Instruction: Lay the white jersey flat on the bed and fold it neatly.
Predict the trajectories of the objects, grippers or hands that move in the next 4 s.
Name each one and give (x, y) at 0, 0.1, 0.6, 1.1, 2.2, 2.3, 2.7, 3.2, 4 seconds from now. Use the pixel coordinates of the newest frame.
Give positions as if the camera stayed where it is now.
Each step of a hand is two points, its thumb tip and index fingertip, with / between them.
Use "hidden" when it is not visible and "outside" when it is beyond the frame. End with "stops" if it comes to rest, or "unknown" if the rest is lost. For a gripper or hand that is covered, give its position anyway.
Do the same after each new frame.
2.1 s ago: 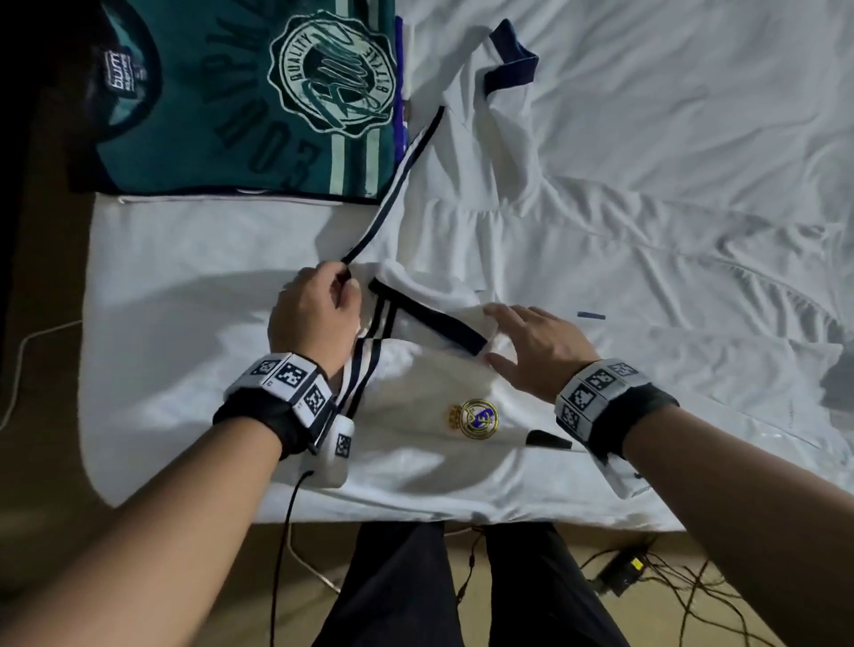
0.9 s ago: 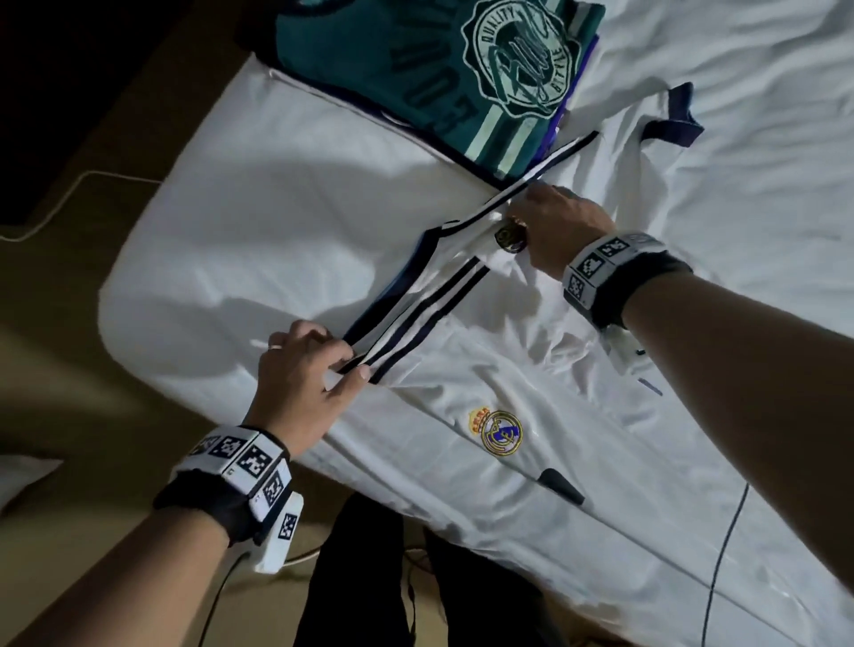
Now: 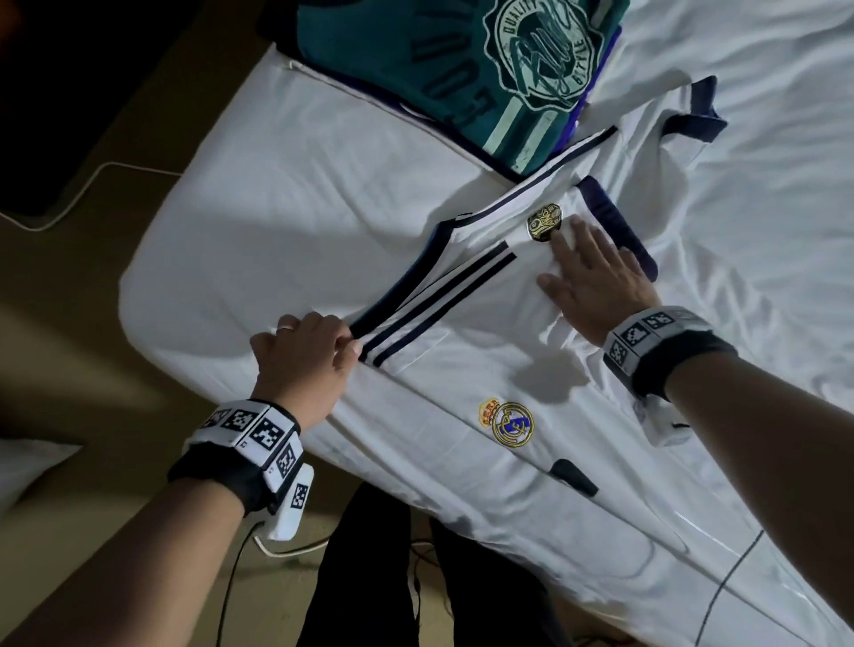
white jersey with navy trim: (607, 374) (609, 373) (624, 378) (644, 374) (644, 382) (650, 387) (666, 391) (673, 400) (668, 399)
left hand: (346, 337)/(340, 346) (364, 344)/(361, 324) (451, 382)/(439, 320) (461, 391)/(443, 315) (446, 371)/(427, 296) (446, 368)/(426, 292) (422, 352)/(444, 323) (411, 377)/(430, 357) (482, 419)/(500, 342)
right hand: (543, 275)/(557, 231) (554, 270)/(566, 231) (595, 272)/(594, 245) (627, 258)/(645, 229) (635, 339)/(635, 345) (628, 405)/(626, 411) (617, 461)/(606, 448) (614, 494)/(608, 476) (562, 451)/(621, 401)

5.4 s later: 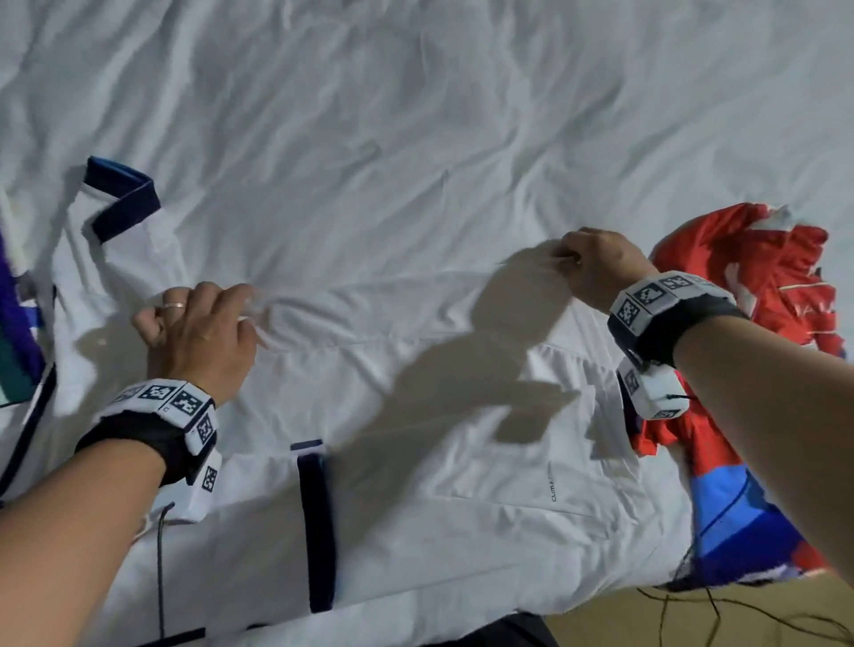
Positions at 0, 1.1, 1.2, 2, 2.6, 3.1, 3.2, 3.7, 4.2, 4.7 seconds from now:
white jersey with navy trim: (327, 440) (312, 494) (310, 498) (318, 506) (326, 501) (328, 507) (329, 509) (316, 505) (289, 521) (249, 553)
left hand: (236, 324)/(247, 298) (184, 450)/(186, 453) (199, 483)/(194, 492) (261, 432)/(271, 414) (305, 445)/(291, 405) (354, 488)/(320, 413) (361, 493)/(322, 414) (370, 497)/(324, 413) (110, 592)/(87, 530) (99, 621)/(85, 553)
right hand: (572, 260)/(558, 258) (588, 370)/(582, 369) (589, 403)/(583, 399) (559, 375)/(548, 352) (552, 371)/(553, 343) (485, 443)/(502, 374) (446, 467)/(451, 393) (526, 447)/(548, 385) (195, 394)/(258, 386) (151, 396)/(154, 371)

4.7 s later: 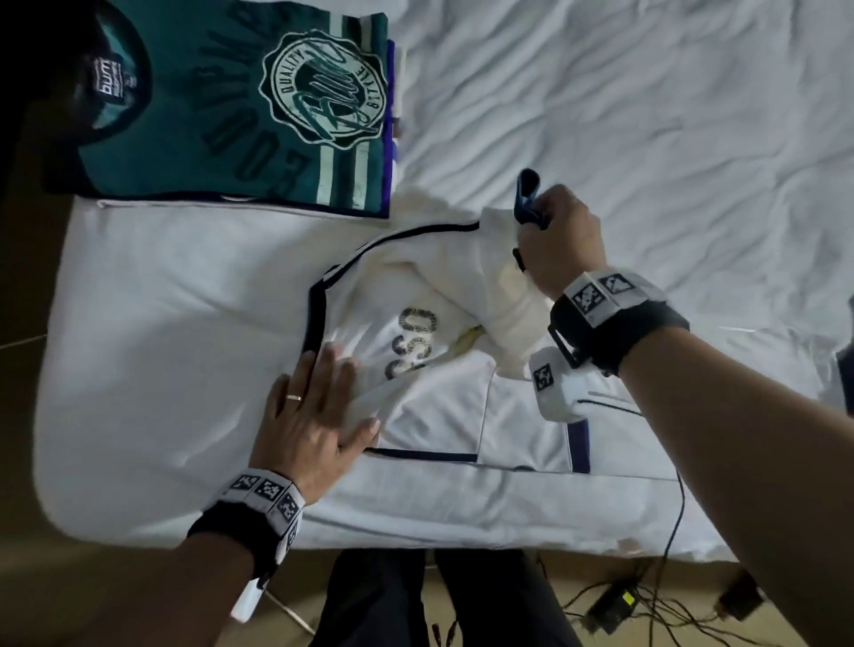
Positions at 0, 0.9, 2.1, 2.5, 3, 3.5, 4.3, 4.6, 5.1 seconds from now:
white jersey with navy trim: (567, 387) (572, 410) (542, 385) (550, 378) (541, 377) (551, 377) (559, 396) (566, 394) (566, 387)
left hand: (372, 423)/(348, 369) (327, 430)/(325, 375) (302, 315)/(307, 282) (317, 266)/(325, 262) (341, 253)/(328, 266) (358, 309)/(366, 288) (345, 331)/(348, 303) (361, 356)/(350, 300) (372, 347)/(362, 279)
right hand: (536, 228)/(532, 213) (450, 487)/(452, 483) (356, 299)/(383, 291) (351, 338)/(358, 342) (447, 278)/(437, 273) (446, 317)/(444, 321) (398, 493)/(398, 495) (406, 458)/(409, 443) (527, 315)/(522, 299)

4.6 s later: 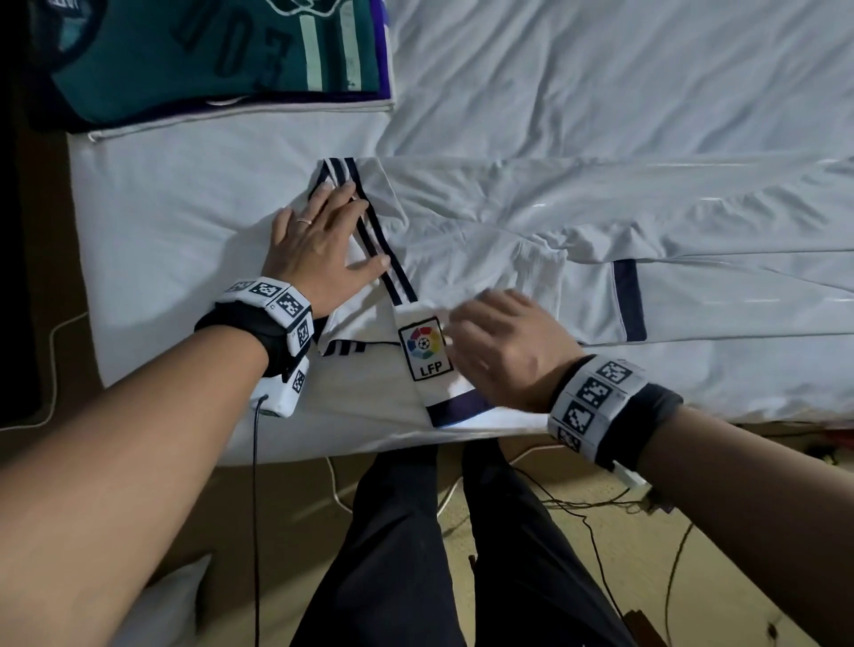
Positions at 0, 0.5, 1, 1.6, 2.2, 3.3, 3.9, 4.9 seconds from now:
left hand: (387, 256)/(365, 199) (396, 243)/(373, 172) (421, 255)/(395, 186) (389, 243)/(388, 211) (384, 198)/(381, 203) (366, 166)/(356, 171) (489, 236)/(474, 181) (566, 248)/(542, 170)
right hand: (449, 343)/(450, 331) (562, 178)/(554, 163) (598, 230)/(603, 187) (385, 357)/(414, 358) (575, 208)/(563, 210) (586, 162)/(576, 161) (545, 245)/(558, 188) (761, 275)/(778, 237)

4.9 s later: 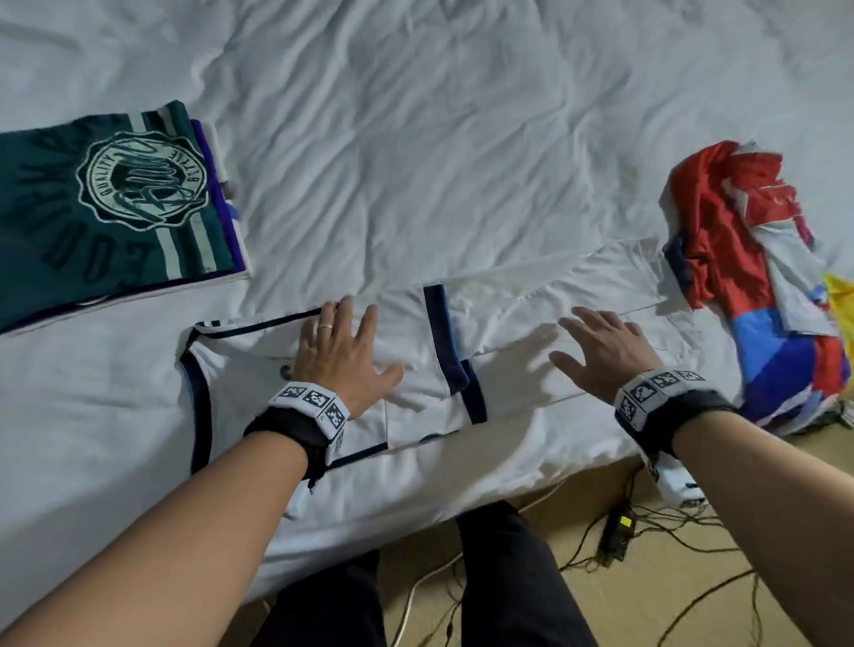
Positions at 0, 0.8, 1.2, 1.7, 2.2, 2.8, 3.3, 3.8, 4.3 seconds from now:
white jersey with navy trim: (454, 354) (480, 343) (490, 342) (407, 358) (305, 398) (328, 379) (340, 376) stops
left hand: (402, 363)/(373, 305) (686, 372)/(678, 356) (691, 360)/(691, 343) (499, 391)/(501, 386) (236, 483)/(227, 480) (287, 389)/(273, 354) (303, 391)/(277, 339) (268, 390)/(240, 360) (255, 330)/(236, 337)
right hand: (552, 352)/(561, 319) (634, 258)/(619, 242) (646, 252)/(649, 250) (468, 247)/(492, 252) (231, 318)/(242, 328) (359, 304)/(361, 295) (397, 360)/(399, 316) (413, 331)/(410, 309) (411, 307)/(417, 298)

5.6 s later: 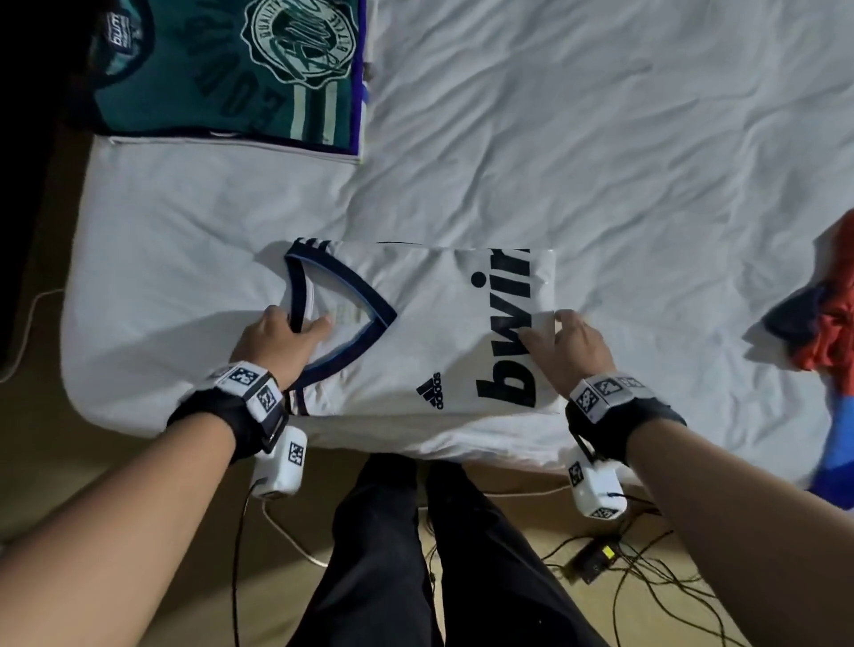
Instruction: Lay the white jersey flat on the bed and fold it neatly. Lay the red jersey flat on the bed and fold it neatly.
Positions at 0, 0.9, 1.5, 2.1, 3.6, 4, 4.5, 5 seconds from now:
white jersey with navy trim: (424, 330) (205, 14) outside outside outside hidden hidden hidden
red jersey with blue and white panels: (825, 334) (825, 334) (825, 334) (825, 334) (825, 334) (825, 334) (821, 351) outside
left hand: (330, 317)/(295, 333) (102, 16)/(108, 38) outside (94, 32)/(65, 10) outside outside outside outside
right hand: (524, 327)/(552, 320) (382, 57)/(417, 66) outside/(333, 17) (302, 50)/(340, 43) outside outside outside outside

